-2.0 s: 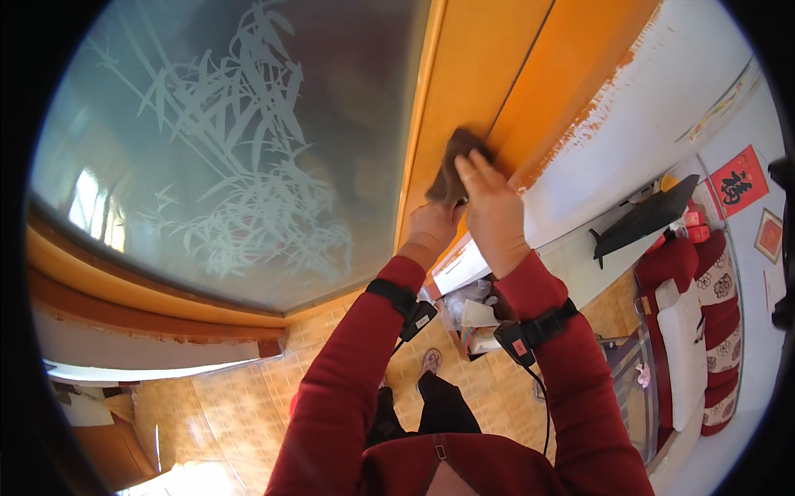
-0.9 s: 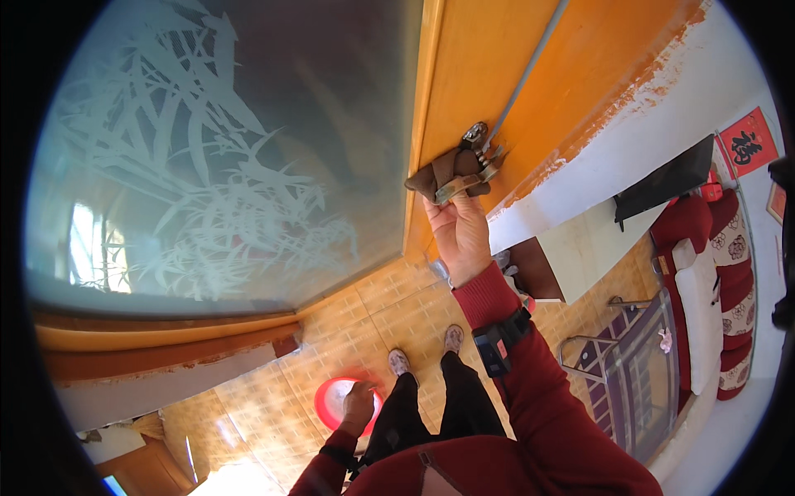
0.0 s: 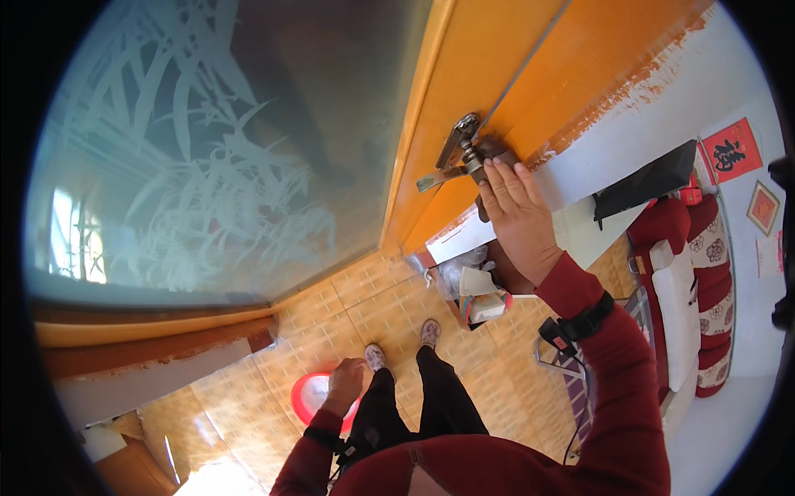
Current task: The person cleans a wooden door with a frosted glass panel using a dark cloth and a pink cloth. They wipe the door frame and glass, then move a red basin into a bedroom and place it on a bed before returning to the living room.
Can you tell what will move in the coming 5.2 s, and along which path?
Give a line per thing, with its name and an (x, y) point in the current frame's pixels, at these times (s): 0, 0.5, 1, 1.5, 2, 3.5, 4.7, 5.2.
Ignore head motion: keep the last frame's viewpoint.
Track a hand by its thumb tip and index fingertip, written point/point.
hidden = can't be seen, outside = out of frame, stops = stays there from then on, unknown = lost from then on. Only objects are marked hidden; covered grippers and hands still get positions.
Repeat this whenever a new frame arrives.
dark brown cloth: (494, 167) (427, 292) (437, 130) (435, 149) (410, 161) (398, 212) (425, 224) (420, 199)
left hand: (360, 367)/(362, 362) (433, 336)/(426, 288) (415, 174)/(446, 138) (412, 169)/(433, 152) (406, 188)/(416, 159) (393, 223)/(399, 211) (370, 367)/(363, 353) (404, 396)/(398, 388)
right hand: (492, 197)/(481, 177) (430, 301)/(421, 281) (483, 264)/(471, 244) (487, 304)/(482, 294) (475, 334)/(470, 326) (474, 350)/(469, 344) (432, 216)/(426, 213) (427, 192)/(424, 186)

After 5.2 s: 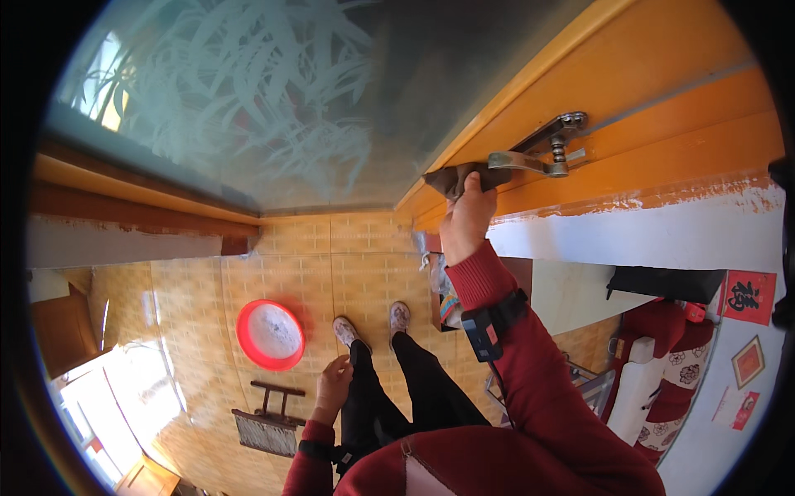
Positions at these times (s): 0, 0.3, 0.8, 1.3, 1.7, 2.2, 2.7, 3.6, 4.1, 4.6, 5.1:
dark brown cloth: (465, 180) (434, 200) (519, 195) (543, 218) (493, 195) (473, 227) (475, 207) (419, 214) (438, 200) (446, 194) (413, 205)
left hand: (349, 368)/(347, 358) (336, 365)/(334, 355) (315, 367)/(313, 358) (296, 386)/(295, 377) (304, 377)/(303, 367) (298, 381)/(296, 372) (351, 386)/(348, 379) (364, 368)/(362, 361) (362, 363)/(359, 357) (402, 331)/(399, 325) (401, 323)/(397, 317)
right hand: (476, 176)/(475, 169) (442, 186)/(438, 183) (514, 204)/(513, 186) (545, 233)/(534, 212) (521, 197)/(508, 180) (481, 242)/(469, 227) (481, 209)/(474, 200) (431, 219)/(423, 214) (443, 214)/(442, 208) (458, 210)/(459, 203) (424, 217)/(425, 212)

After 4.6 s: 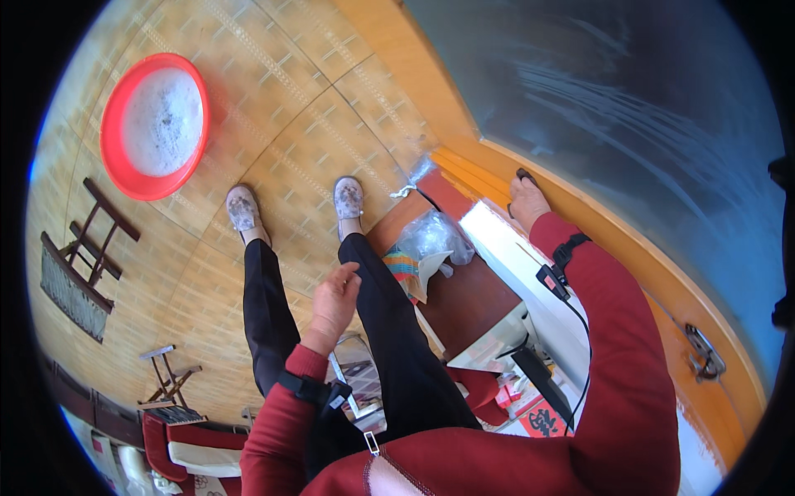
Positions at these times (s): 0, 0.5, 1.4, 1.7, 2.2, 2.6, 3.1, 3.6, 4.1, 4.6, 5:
dark brown cloth: (522, 182) (461, 138) (505, 165) (410, 35) (422, 49) (410, 71) (437, 89) outside (358, 189) (340, 331) (309, 416)
left hand: (355, 280)/(354, 267) (358, 265)/(356, 252) (360, 249)/(358, 233) (361, 249)/(359, 233) (365, 246)/(359, 230) (366, 242)/(360, 226) (362, 236)/(357, 221) (353, 215)/(347, 199) (332, 269)/(332, 255) (258, 363)/(295, 299) (322, 456)/(347, 361)
right hand: (518, 208)/(521, 202) (458, 160)/(462, 156) (508, 198)/(513, 192) (409, 70)/(410, 65) (422, 75)/(424, 67) (409, 80)/(407, 79) (454, 99)/(442, 91) outside (368, 183)/(356, 157) (383, 381)/(318, 313) (336, 434)/(317, 380)

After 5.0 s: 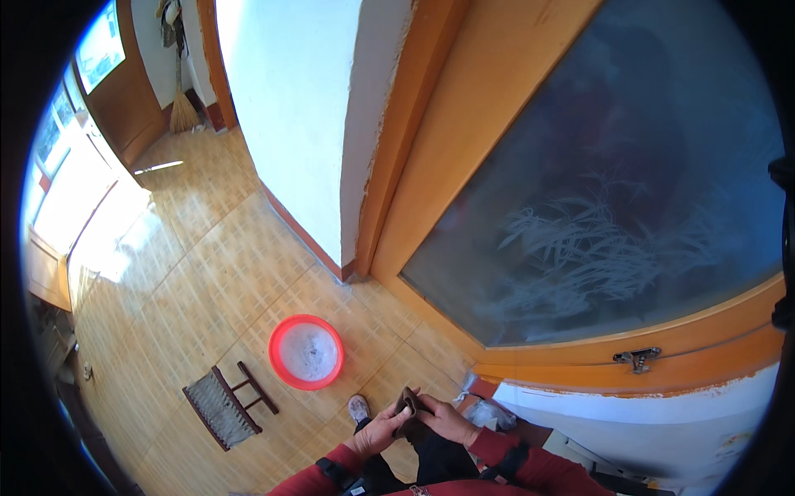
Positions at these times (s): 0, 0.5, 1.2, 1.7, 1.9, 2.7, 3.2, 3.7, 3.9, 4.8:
dark brown cloth: (406, 408) (367, 388) (448, 171) (518, 44) (480, 108) (498, 160) (379, 255) (343, 309) (372, 326) outside
left hand: (408, 410)/(418, 397) (381, 386)/(390, 375) (455, 175)/(445, 135) (513, 60)/(543, 18) (480, 115)/(504, 82) (505, 162)/(533, 116) (399, 257)/(399, 250) (355, 319)/(364, 308) (387, 345)/(391, 341) outside
right hand: (413, 412)/(410, 398) (499, 446)/(499, 443) (518, 440)/(515, 441) (513, 451)/(511, 451) (511, 449)/(509, 449) outside outside outside outside outside

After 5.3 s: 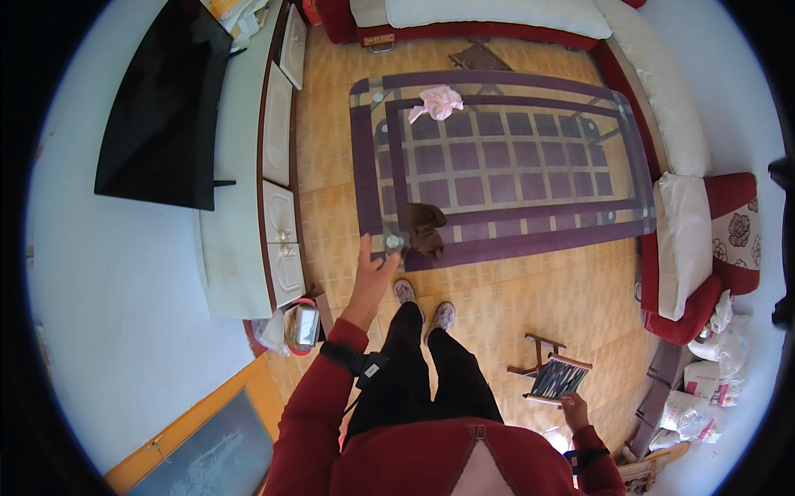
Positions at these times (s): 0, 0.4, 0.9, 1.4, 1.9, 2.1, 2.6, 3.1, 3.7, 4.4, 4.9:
pink cloth: (437, 103) (437, 103) (437, 103) (429, 180) (408, 436) (402, 466) (367, 481) (321, 483) hidden hidden hidden
left hand: (394, 255)/(371, 238) (354, 315)/(345, 298) (425, 463)/(423, 463) (426, 382)/(419, 375) (440, 421)/(398, 406) (426, 444)/(386, 439) (369, 467)/(364, 467) (324, 476)/(322, 473) unknown
right hand: (561, 401)/(560, 397) (552, 277)/(555, 254) (445, 106)/(447, 84) (451, 183)/(442, 180) (419, 404)/(408, 401) (410, 432)/(407, 430) (327, 369)/(325, 360) (173, 452)/(162, 449) (185, 438)/(179, 428) stops

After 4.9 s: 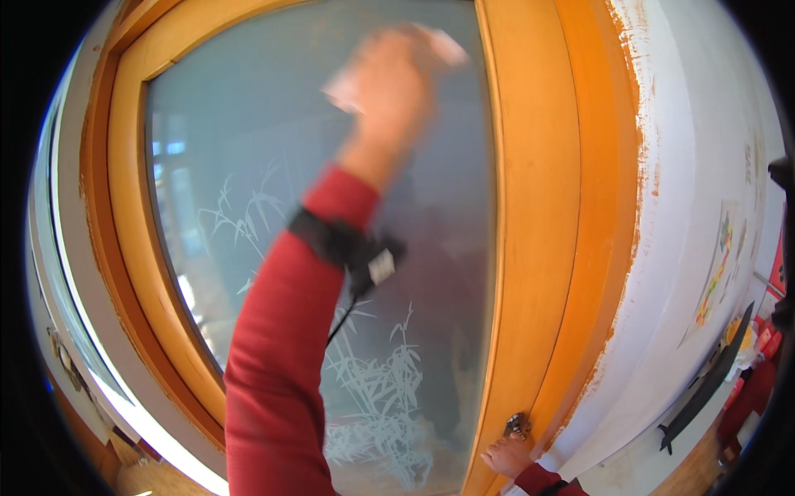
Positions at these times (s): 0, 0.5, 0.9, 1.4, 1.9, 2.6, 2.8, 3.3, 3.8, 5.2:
pink cloth: (404, 62) (430, 48) (333, 22) (185, 77) (169, 205) (167, 97) (339, 145) (251, 90) (171, 85) (341, 354)
left hand: (421, 73)/(430, 44) (462, 49)/(482, 35) (369, 12)/(382, 0) (203, 59)/(206, 45) (170, 233)/(165, 206) (191, 70)/(188, 63) (345, 169)/(363, 140) (268, 109)/(277, 85) (184, 79)/(188, 64) (349, 377)/(365, 353)

